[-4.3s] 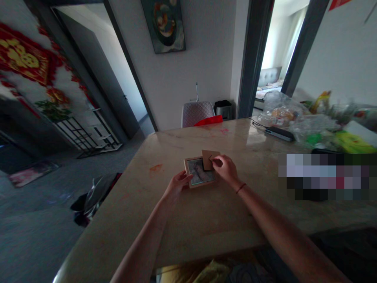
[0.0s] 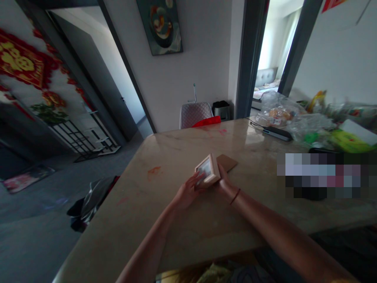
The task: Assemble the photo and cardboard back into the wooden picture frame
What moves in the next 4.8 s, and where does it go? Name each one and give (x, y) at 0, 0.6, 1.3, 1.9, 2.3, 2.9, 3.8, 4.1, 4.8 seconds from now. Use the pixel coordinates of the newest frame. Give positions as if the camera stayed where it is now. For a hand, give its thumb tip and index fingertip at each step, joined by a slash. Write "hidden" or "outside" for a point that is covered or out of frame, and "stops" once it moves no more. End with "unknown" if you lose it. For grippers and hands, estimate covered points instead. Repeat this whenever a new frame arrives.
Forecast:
wooden picture frame: (207, 171) (206, 170) (205, 169) (198, 171) (196, 172) (198, 174) (195, 173) (195, 168) (195, 172)
portrait photo: (206, 170) (204, 167) (204, 169) (197, 170) (195, 172) (197, 172) (193, 171) (194, 172) (197, 175)
left hand: (205, 190)/(204, 174) (202, 186)/(202, 174) (200, 183)/(199, 173) (201, 182)/(196, 171) (201, 185)/(188, 164) (201, 188)/(195, 169) (204, 188)/(199, 171) (194, 177)/(192, 168) (192, 176)/(189, 182)

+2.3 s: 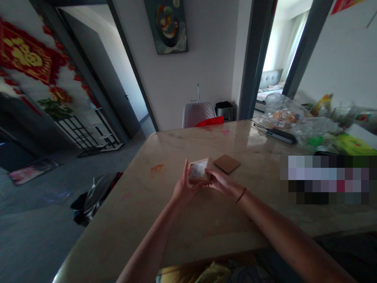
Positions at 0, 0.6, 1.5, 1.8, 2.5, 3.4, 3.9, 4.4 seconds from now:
left hand: (204, 183)/(191, 162) (204, 186)/(198, 168) (207, 187)/(202, 170) (197, 175)/(195, 167) (195, 174)/(192, 180) (192, 171)/(192, 176) (187, 169)/(190, 171) (198, 175)/(194, 164)
right hand: (205, 170)/(201, 170) (206, 170)/(203, 168) (210, 166)/(208, 167) (209, 165)/(207, 161) (208, 169)/(206, 158) (196, 185)/(205, 161) (193, 186)/(203, 159) (206, 169)/(203, 165)

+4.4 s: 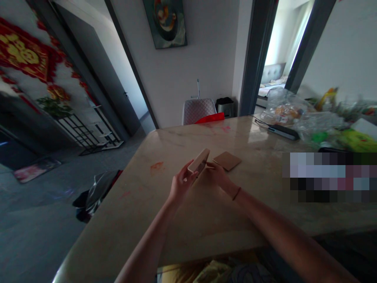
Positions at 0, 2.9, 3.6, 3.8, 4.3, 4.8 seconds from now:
wooden picture frame: (199, 164) (203, 174) (204, 179) (205, 181) (206, 173) (200, 169)
portrait photo: (201, 167) (201, 170) (205, 176) (206, 178) (209, 183) (209, 183)
left hand: (197, 173)/(193, 162) (210, 190)/(208, 172) (212, 198)/(212, 179) (212, 201)/(213, 184) (210, 192)/(210, 175) (203, 181)/(200, 168)

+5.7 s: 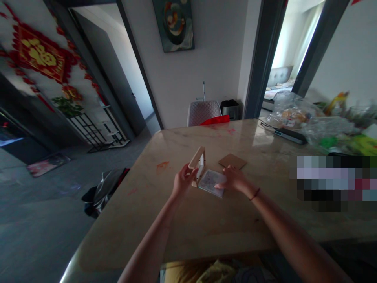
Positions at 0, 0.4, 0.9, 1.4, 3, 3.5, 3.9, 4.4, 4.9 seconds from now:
portrait photo: (212, 183) (213, 184) (212, 186) (210, 184) (215, 180) (216, 180) (215, 181) (208, 177) (202, 161)
left hand: (197, 169)/(195, 169) (199, 170)/(197, 168) (198, 169)/(197, 169) (194, 167)/(193, 166) (182, 172)/(181, 170) (194, 169)/(192, 165) (209, 179)/(204, 176) (196, 170)/(194, 180) (187, 164)/(187, 175)
right hand: (216, 187)/(224, 175) (216, 187)/(225, 179) (217, 189)/(224, 184) (212, 200)/(213, 177) (210, 175)/(211, 164) (211, 167)/(208, 168) (209, 167)/(206, 167) (214, 163)/(213, 156) (209, 166)/(208, 167)

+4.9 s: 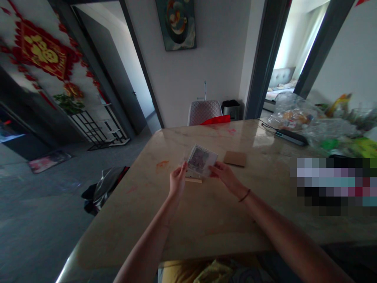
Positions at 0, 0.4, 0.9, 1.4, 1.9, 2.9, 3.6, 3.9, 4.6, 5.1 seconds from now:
portrait photo: (202, 161) (204, 161) (203, 165) (199, 167) (200, 171) (204, 176) (199, 162) (197, 160) (197, 161) (199, 162)
left hand: (187, 163)/(187, 175) (183, 163)/(175, 155) (199, 171)/(200, 161) (185, 163)/(184, 158) (188, 164)/(190, 166) (193, 165)/(199, 163) (199, 169)/(199, 168) (194, 165)/(193, 164) stops
right hand: (208, 166)/(207, 167) (211, 164)/(211, 166) (209, 166)/(208, 168) (208, 168)/(206, 170) (207, 169)/(206, 171) (204, 172)/(201, 174) (211, 162)/(210, 163) (208, 166)/(212, 165) (212, 164)/(216, 160) (211, 163)/(212, 165)

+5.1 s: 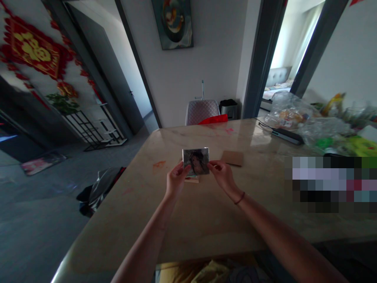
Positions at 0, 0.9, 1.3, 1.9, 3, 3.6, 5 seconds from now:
wooden picture frame: (189, 172) (189, 172) (189, 170) (206, 177) (204, 178) (204, 179) (202, 171)
portrait photo: (196, 162) (203, 156) (212, 153) (212, 154) (205, 164) (205, 162) (203, 168)
left hand: (191, 167)/(190, 163) (182, 165)/(181, 161) (182, 174)/(181, 167) (194, 178)/(193, 171) (191, 179)/(194, 178) (192, 174)/(189, 169) (196, 176)/(193, 170)
right hand: (208, 163)/(208, 165) (212, 162)/(213, 163) (219, 159)/(222, 159) (223, 155)/(220, 154) (213, 168)/(207, 166) (215, 167)/(206, 164) (215, 174)/(206, 175)

